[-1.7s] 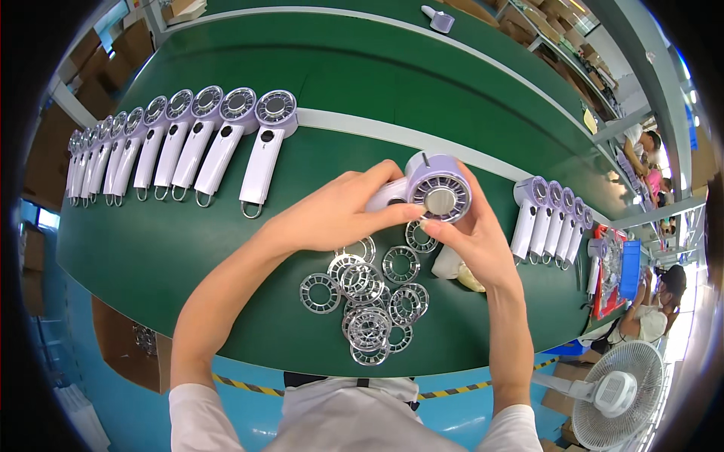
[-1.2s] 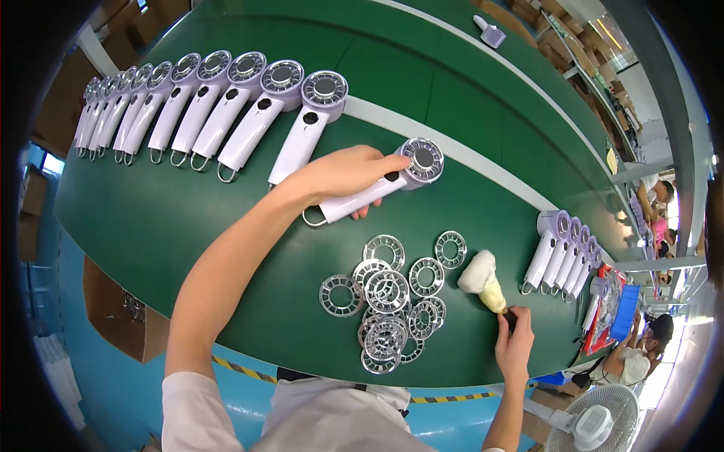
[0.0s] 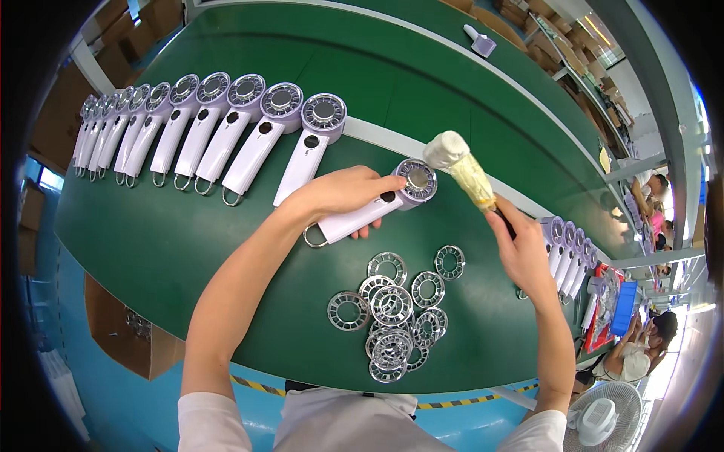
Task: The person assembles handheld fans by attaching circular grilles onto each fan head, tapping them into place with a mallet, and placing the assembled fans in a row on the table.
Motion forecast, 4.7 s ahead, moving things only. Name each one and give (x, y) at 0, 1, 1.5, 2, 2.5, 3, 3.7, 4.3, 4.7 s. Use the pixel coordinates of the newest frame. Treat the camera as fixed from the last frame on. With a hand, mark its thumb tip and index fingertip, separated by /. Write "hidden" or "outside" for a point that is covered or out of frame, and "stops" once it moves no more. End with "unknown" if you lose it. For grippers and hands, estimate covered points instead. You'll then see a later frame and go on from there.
lilac handheld fan: (376, 205) (375, 206) (376, 206) (432, 175) (448, 188) (435, 184) (394, 173) (375, 172) (378, 167)
mallet with padded head: (473, 182) (494, 200) (463, 191) (522, 275) (502, 287) (498, 287) (498, 285) (492, 289) (488, 292)
left hand: (404, 181)/(384, 209) (404, 180)/(381, 209) (405, 181)/(383, 208) (432, 202)/(414, 160) (437, 215)/(421, 158) (433, 214)/(421, 156) (403, 174)/(372, 149) (367, 158)/(337, 151) (356, 162)/(323, 137)
right hand: (493, 215)/(490, 193) (497, 245)/(500, 225) (478, 227)/(482, 208) (513, 300)/(517, 290) (500, 310)/(508, 299) (499, 310)/(507, 301) (496, 309)/(505, 300) (491, 311)/(501, 302) (486, 314)/(496, 305)

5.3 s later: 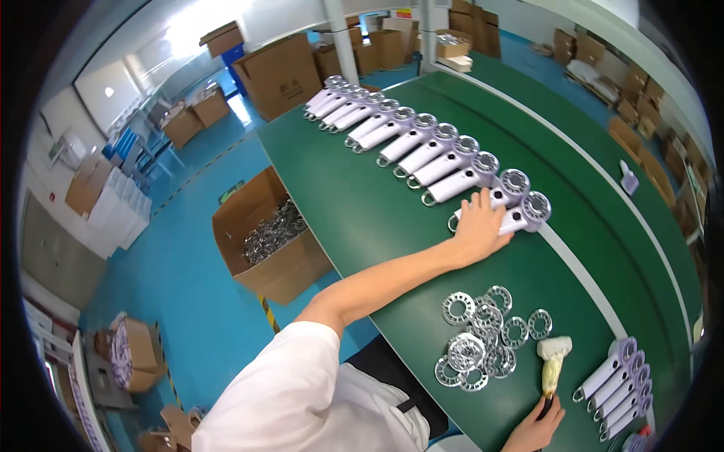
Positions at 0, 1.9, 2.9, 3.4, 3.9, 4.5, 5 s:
lilac handheld fan: (511, 220) hidden (293, 122) stops
lilac handheld fan: (491, 198) (462, 180) stops
lilac handheld fan: (603, 371) (603, 371) (562, 282) (500, 254) (500, 270) (500, 256) (485, 244)
mallet with padded head: (551, 374) (571, 399) (574, 386) stops
round chrome grille: (497, 301) (497, 301) (497, 301) (497, 301) (497, 301) (497, 301) (529, 277)
right hand: (545, 399)/(556, 396) (555, 425)/(568, 422) (543, 300)/(575, 284) (524, 238)/(549, 211) (521, 249)/(538, 220) (523, 251)/(542, 229) (535, 281)/(540, 273)

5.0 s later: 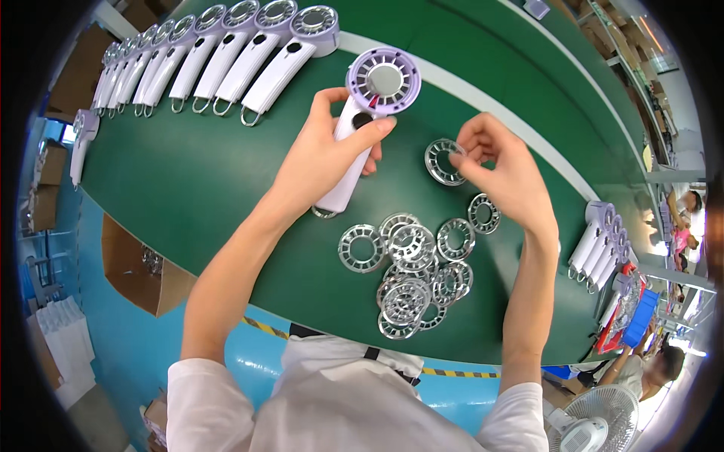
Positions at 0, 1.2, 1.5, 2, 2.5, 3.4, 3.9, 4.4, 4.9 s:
lilac handheld fan: (359, 129) (392, 160) (392, 155) (386, 160) (381, 127) stops
mallet with padded head: (550, 274) (550, 274) (550, 274) (550, 274) (549, 280) (515, 92) (502, 123) (510, 144) (519, 130)
round chrome grille: (446, 162) (435, 149) (431, 144) (422, 138) (429, 95) (432, 105) stops
left hand: (393, 124)/(356, 102) (414, 157)/(392, 115) (408, 152)/(393, 112) (397, 139)/(393, 113) (419, 103)/(416, 97) (419, 112)/(420, 102) stops
right hand: (455, 163)/(459, 148) (449, 140)/(461, 125) (436, 151)/(457, 90) (429, 172)/(443, 113) (546, 305)/(551, 306) (527, 151)/(537, 124) (529, 178)/(536, 149) (527, 199)/(534, 169) (529, 196)/(535, 170)

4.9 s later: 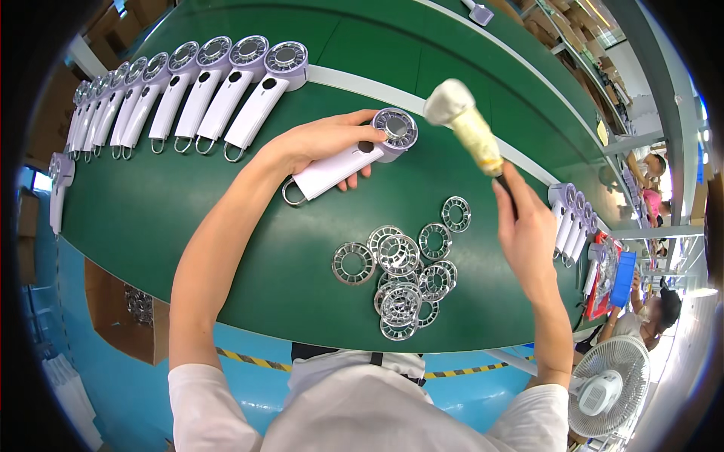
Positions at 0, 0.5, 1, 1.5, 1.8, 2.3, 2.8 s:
lilac handheld fan: (353, 156) (349, 156) (352, 154) (126, 167) (76, 196) (75, 186) (52, 221)
mallet with padded head: (476, 138) (492, 144) (459, 153) (527, 207) (527, 206) (526, 211) (556, 228)
round chrome grille: (394, 128) (389, 128) (393, 124) (127, 120) (75, 168) (73, 160) hidden
left hand: (385, 134)/(382, 123) (381, 135)/(377, 125) (386, 131)/(383, 122) (152, 151)/(124, 144) (86, 185)/(74, 183) (78, 189)/(68, 178) (85, 130)/(104, 122)
right hand: (493, 192)/(495, 169) (514, 196)/(519, 169) (488, 198)/(491, 175) (530, 236)/(539, 229) (527, 235)/(537, 228) (530, 243)/(539, 235) (579, 250)/(581, 226)

